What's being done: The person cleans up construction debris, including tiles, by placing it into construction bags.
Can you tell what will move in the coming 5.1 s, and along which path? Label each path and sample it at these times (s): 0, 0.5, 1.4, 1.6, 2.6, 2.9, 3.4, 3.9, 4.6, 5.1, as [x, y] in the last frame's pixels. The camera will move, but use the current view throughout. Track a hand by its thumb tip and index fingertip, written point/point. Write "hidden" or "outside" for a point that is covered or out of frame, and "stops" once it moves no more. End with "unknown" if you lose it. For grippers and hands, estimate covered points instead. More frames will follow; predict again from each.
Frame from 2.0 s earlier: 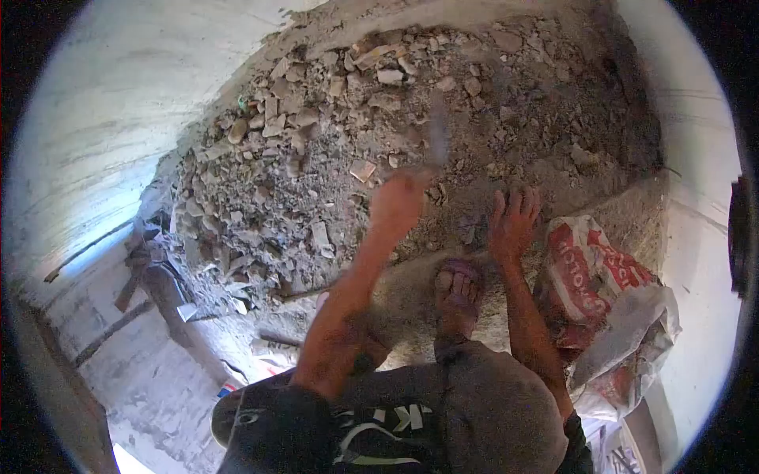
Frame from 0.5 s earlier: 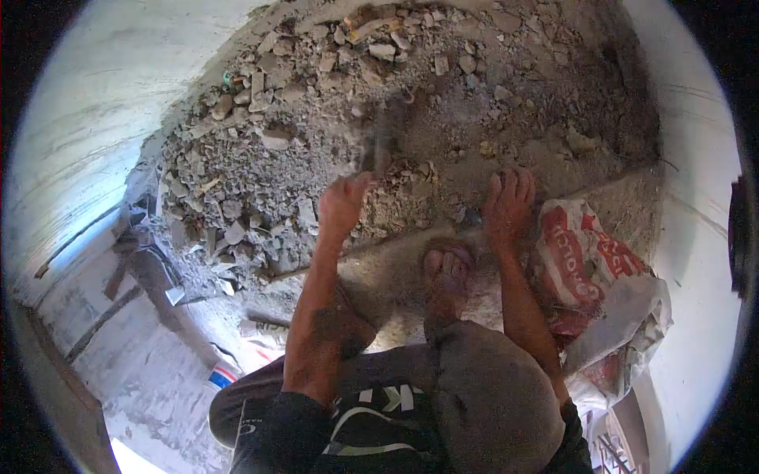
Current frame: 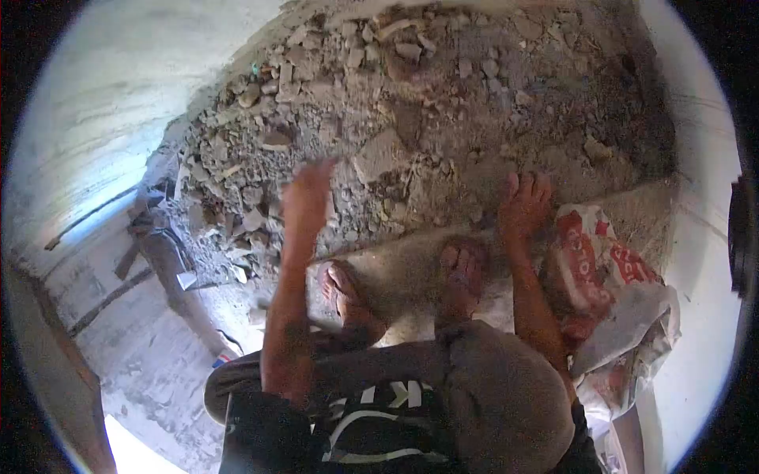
trowel with orange handle: [368, 170] [337, 192] [303, 144] [337, 98] [360, 98] [342, 143] [377, 104] [322, 98] [346, 189] [408, 62]
rectangular concrete slab: [379, 155] [323, 155] hidden hidden [296, 140] stops
left hand: [323, 174]/[332, 157] [337, 222]/[326, 212] [311, 175]/[295, 162] [336, 132]/[324, 112] [370, 128]/[355, 123] [351, 176]/[333, 165] [371, 131]/[368, 125] [326, 130]/[309, 130] [346, 217]/[338, 215] [419, 81]/[409, 72]
right hand: [514, 180]/[529, 172] [516, 179]/[529, 174] [457, 170]/[467, 146] [477, 104]/[492, 89] [443, 88]/[450, 86] [454, 106]/[463, 108] [427, 113]/[438, 117] [438, 102]/[455, 88] [421, 149]/[423, 136] [378, 177]/[368, 159]

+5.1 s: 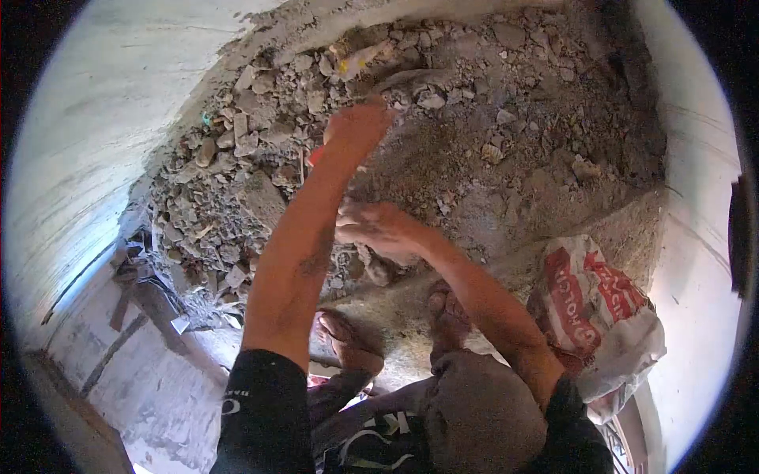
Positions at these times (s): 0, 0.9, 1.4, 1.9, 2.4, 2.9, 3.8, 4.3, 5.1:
trowel with orange handle: [374, 97] [368, 138] [338, 127] [320, 157] [328, 138] [347, 195] [366, 153] [347, 147] [355, 133]
left hand: [388, 121]/[376, 108] [361, 177]/[356, 173] [351, 165]/[340, 161] [337, 194]/[324, 191] [335, 178]/[325, 172] [355, 231]/[342, 228] [387, 160]/[386, 167] [363, 172]/[350, 168] [349, 166]/[339, 144]
right hand: [354, 240]/[342, 222] [450, 119]/[453, 118] [385, 188]/[379, 181] [409, 143]/[405, 137] [429, 109]/[426, 93] [400, 120]/[399, 101] [408, 133]/[414, 129] [371, 187]/[359, 198] [452, 141]/[439, 144]

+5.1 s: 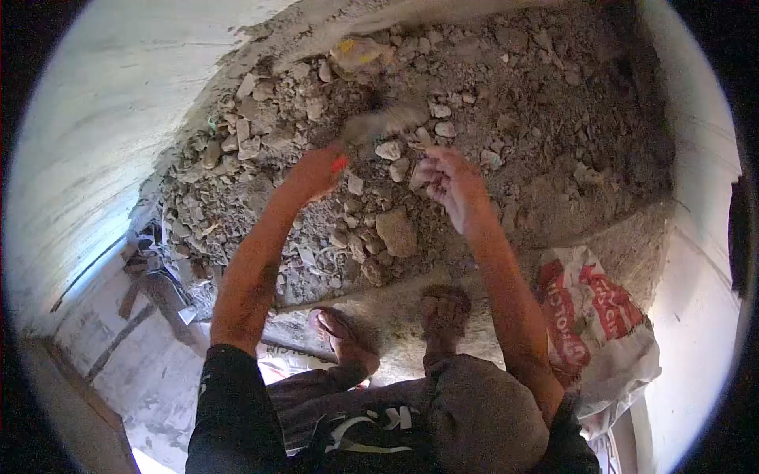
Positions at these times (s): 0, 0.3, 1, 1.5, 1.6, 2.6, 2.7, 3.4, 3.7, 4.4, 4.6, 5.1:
trowel with orange handle: [353, 140] [342, 157] [346, 129] [333, 137] [329, 160] [327, 312] [286, 309] [261, 317] [263, 323] [263, 321] [264, 327] [276, 328]
flat grey tile slab: hidden hidden hidden hidden hidden hidden hidden hidden hidden [387, 104] [390, 103] [410, 102]
left hand: [347, 172]/[338, 150] [359, 179]/[342, 181] [341, 166]/[338, 154] [340, 177]/[333, 172] [336, 197]/[326, 193] [327, 351]/[320, 342] [295, 347]/[291, 341] [271, 348]/[273, 351] [272, 349]/[277, 357] [273, 350]/[277, 354] [273, 355]/[278, 360] [284, 363]/[284, 359]
right hand: [444, 151]/[432, 153] [446, 131]/[446, 128] [432, 133]/[431, 128] [396, 103]/[392, 88] [399, 108]/[393, 92] [393, 116]/[385, 110] [394, 117]/[383, 109] [388, 115]/[385, 104] [390, 111]/[383, 95] [393, 121]/[390, 114] [399, 113]/[395, 105] [424, 121]/[423, 95]

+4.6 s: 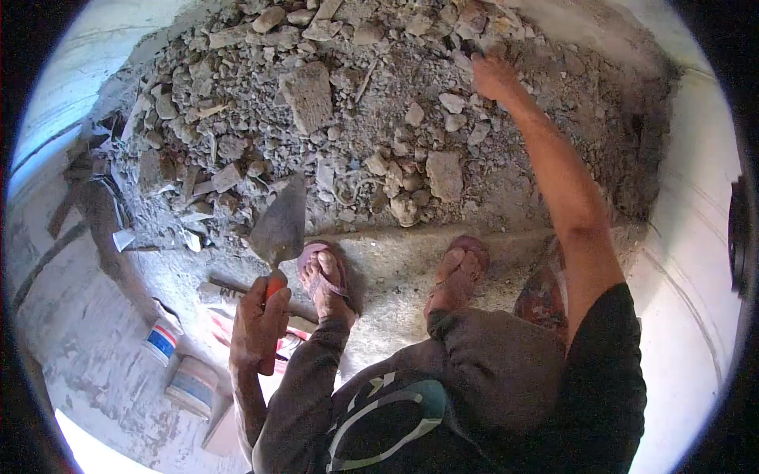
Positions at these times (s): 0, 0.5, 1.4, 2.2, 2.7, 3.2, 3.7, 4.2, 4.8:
trowel with orange handle: [276, 246] [292, 251] [421, 170] [329, 210] [262, 202] [291, 210] [304, 231] [380, 183] [356, 190]
flat grey tile slab: [465, 62] [493, 68] [612, 385] hidden hidden hidden hidden [582, 356] hidden
pale broken tile slab: hidden hidden hidden hidden hidden [483, 60] [589, 152] [618, 407] hidden
left hand: [285, 289]/[285, 297] [297, 302]/[290, 298] [395, 198]/[382, 190] [327, 259]/[314, 258] [271, 245]/[270, 250] [298, 264]/[295, 262] [306, 268]/[302, 265] [362, 227]/[352, 220] [343, 232]/[332, 215]
right hand: [481, 72]/[477, 64] [511, 88]/[516, 68] [616, 410]/[612, 401] [546, 148]/[548, 141] [464, 76]/[471, 64] [460, 85]/[470, 75] [626, 173]/[631, 153] [605, 432]/[608, 429] [578, 372]/[588, 362]

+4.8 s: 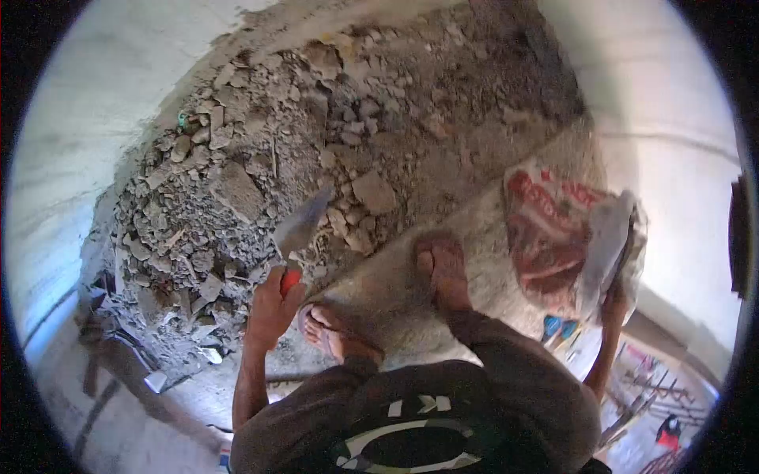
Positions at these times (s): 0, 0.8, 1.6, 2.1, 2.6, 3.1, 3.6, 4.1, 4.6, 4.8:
trowel with orange handle: [293, 245] [266, 128] [244, 250] [239, 256] [236, 277] [229, 262] [218, 262] [251, 265] [256, 296] [256, 296]
smooth flat concrete chunk: hidden hidden [235, 185] [235, 195] [235, 195] [235, 195] [235, 195] [235, 195] [253, 180] [258, 186]
left hand: [298, 283]/[286, 274] [272, 147]/[256, 144] [246, 275]/[245, 280] [228, 279]/[231, 296] [226, 302]/[233, 317] [224, 283]/[225, 295] [213, 278]/[209, 285] [245, 285]/[240, 287] [257, 183]/[231, 163] [265, 189]/[236, 168]
right hand: [615, 283]/[619, 267] [436, 256]/[437, 253] [318, 158]/[329, 141] [294, 117]/[332, 105] [290, 115]/[324, 102] [301, 112]/[328, 109] [292, 118]/[324, 107] [301, 121]/[323, 98] [303, 122]/[321, 120] [295, 123]/[329, 116]

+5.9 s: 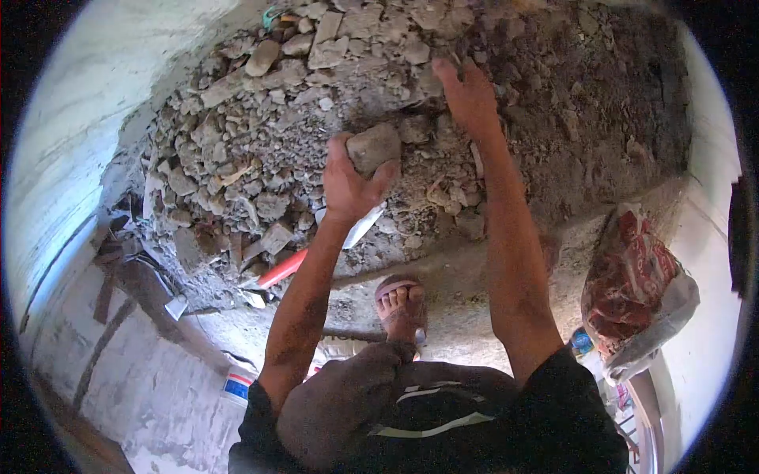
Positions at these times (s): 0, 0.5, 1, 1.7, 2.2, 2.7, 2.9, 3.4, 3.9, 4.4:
white and red cement sack: [634, 290] [634, 290] [634, 290] [634, 290] [634, 290] [634, 290] [634, 290] [634, 290] [643, 313] [628, 292]
smooth flat concrete chunk: [372, 148] [377, 146] [376, 150] [368, 219] [432, 269] [670, 402] [663, 421] [647, 408] [631, 424] [631, 424]
rough jagged concrete chunk: hidden [450, 80] [453, 107] [485, 131] [628, 312] [665, 405] [658, 387] [641, 397] stops
left hand: [392, 166]/[354, 137] [393, 163]/[354, 132] [387, 163]/[347, 133] [377, 226]/[362, 192] [423, 286]/[432, 229] [664, 385]/[693, 358] [667, 399]/[687, 372] [644, 376]/[656, 360] [669, 358]/[692, 332] [645, 370]/[656, 352]
right hand: [438, 67]/[465, 60] [433, 107]/[464, 69] [438, 113]/[459, 75] [479, 147]/[497, 145] [609, 324]/[595, 300] [656, 401]/[657, 387] [645, 384]/[640, 376] [634, 372]/[637, 367] [641, 392]/[642, 383] [631, 397]/[633, 384]

